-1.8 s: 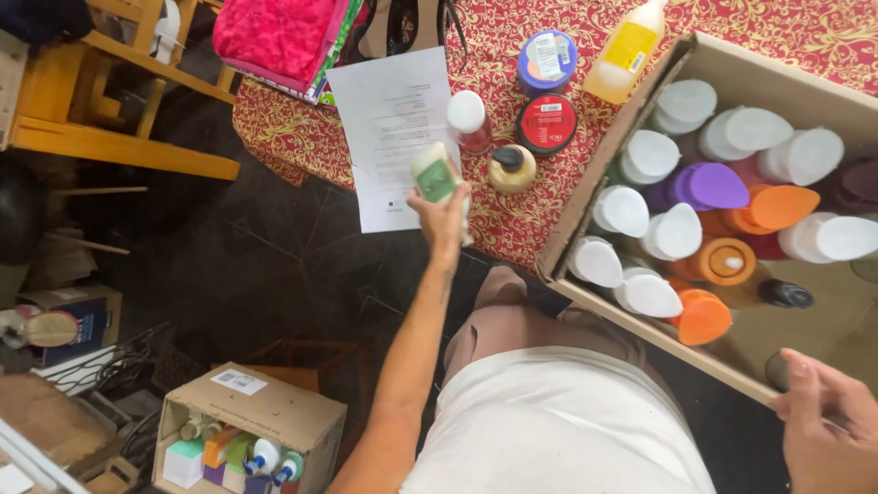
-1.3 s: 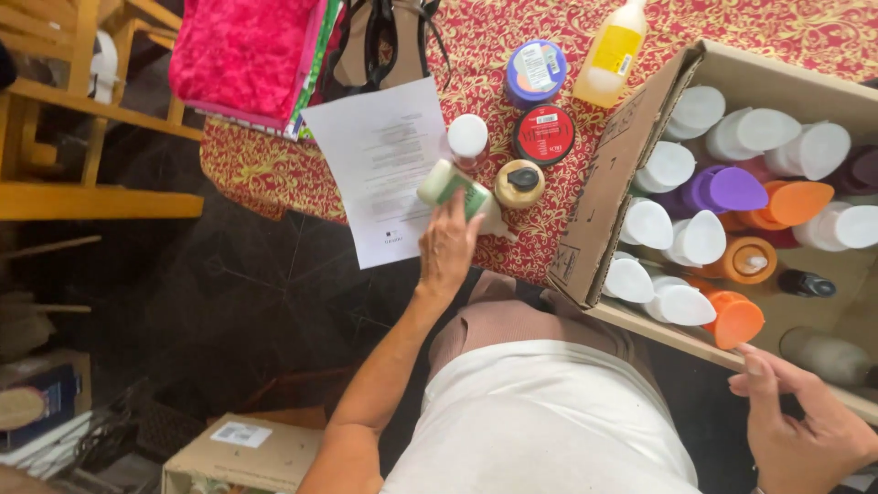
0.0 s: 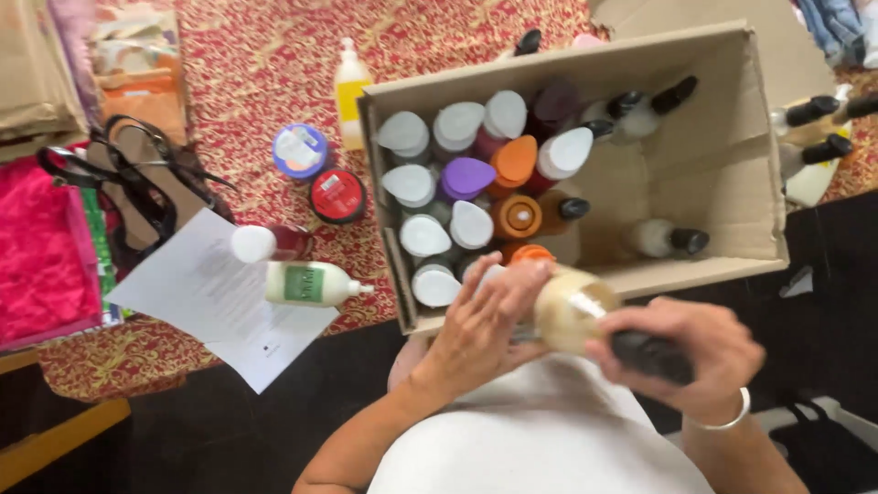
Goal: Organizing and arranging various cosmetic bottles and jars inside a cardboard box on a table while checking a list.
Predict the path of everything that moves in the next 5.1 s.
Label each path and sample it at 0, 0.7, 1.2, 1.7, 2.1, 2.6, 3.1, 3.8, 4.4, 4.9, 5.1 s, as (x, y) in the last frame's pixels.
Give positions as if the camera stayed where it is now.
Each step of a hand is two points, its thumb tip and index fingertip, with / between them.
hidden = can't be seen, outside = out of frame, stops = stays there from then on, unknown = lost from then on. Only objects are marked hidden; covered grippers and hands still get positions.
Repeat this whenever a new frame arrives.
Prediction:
tan bottle with black pump: (593, 321) (618, 249) (571, 257) stops
left hand: (565, 343)/(536, 275) (503, 263)/(516, 240) (506, 264)/(511, 246) (500, 267)/(508, 248) (509, 266)/(518, 249) (530, 260)/(541, 248) (711, 241)/(726, 228) (714, 268)/(723, 248) (712, 295)/(735, 279) (493, 283)/(505, 263) (464, 263)/(450, 237)
right hand: (591, 340)/(612, 325) (640, 263)/(634, 246) (587, 281)/(579, 257) (612, 272)/(592, 247) (589, 273)/(578, 274) (851, 185)/(816, 160) (859, 219)/(854, 199) (794, 234)/(792, 214) (740, 278)/(727, 211) (586, 75)/(582, 31) (509, 59)/(496, 45)

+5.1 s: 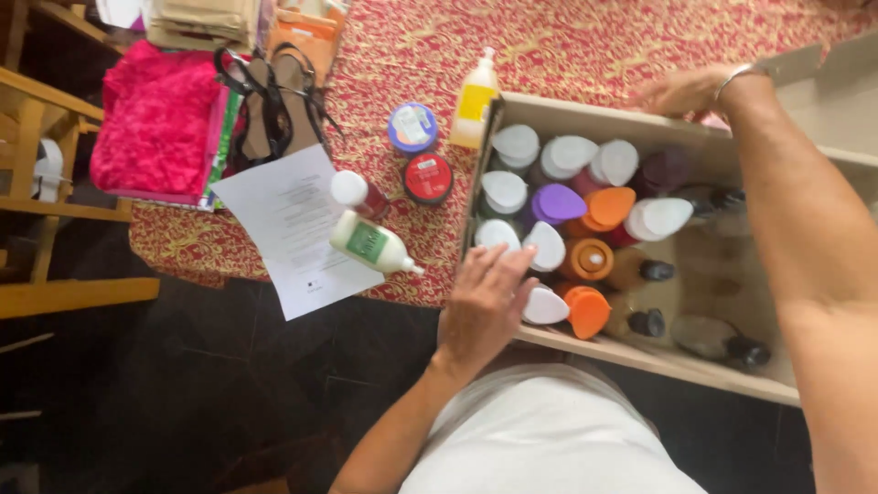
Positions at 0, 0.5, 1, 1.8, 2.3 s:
cream bottle with black pump: (663, 100) (675, 80) (832, 207) (680, 323) (672, 327)
right hand: (638, 115)/(628, 100) (705, 63)/(720, 51) (854, 195)/outside (674, 338)/(690, 333) (661, 294)/(648, 299)

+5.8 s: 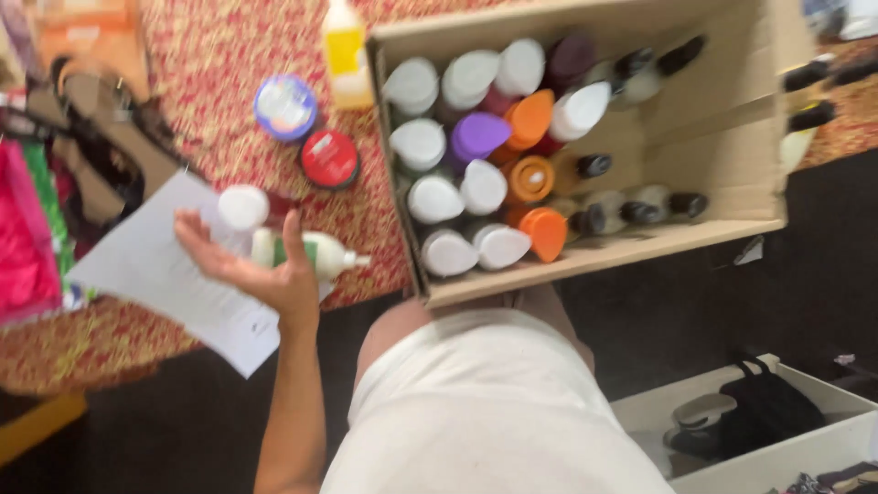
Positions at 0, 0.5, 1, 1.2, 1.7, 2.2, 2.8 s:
cream bottle with black pump: (796, 77) (796, 77) (796, 77) (796, 77) (794, 77) (751, 103) (651, 155)
left hand: (296, 206)/(176, 225) (400, 212)/(331, 216) (452, 207)/(416, 170) (476, 208)/(433, 173) (463, 204)/(410, 172) (462, 202)/(411, 166) (461, 209)/(405, 167)

